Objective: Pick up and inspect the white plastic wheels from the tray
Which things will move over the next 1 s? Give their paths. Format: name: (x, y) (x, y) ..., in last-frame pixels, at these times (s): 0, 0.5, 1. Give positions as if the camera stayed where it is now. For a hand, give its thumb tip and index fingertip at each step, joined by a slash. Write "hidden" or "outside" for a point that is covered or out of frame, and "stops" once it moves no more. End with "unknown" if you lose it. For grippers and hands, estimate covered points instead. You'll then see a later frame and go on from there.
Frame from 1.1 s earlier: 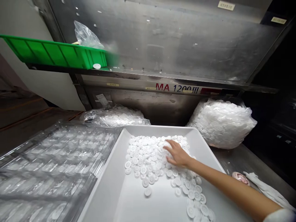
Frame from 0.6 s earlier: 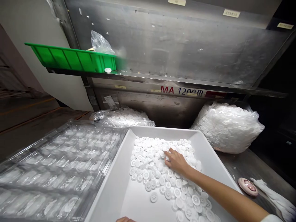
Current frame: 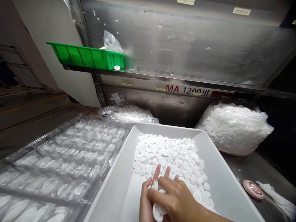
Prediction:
right hand: (159, 205)/(150, 196) (152, 218)/(152, 183) (167, 201)/(160, 172)

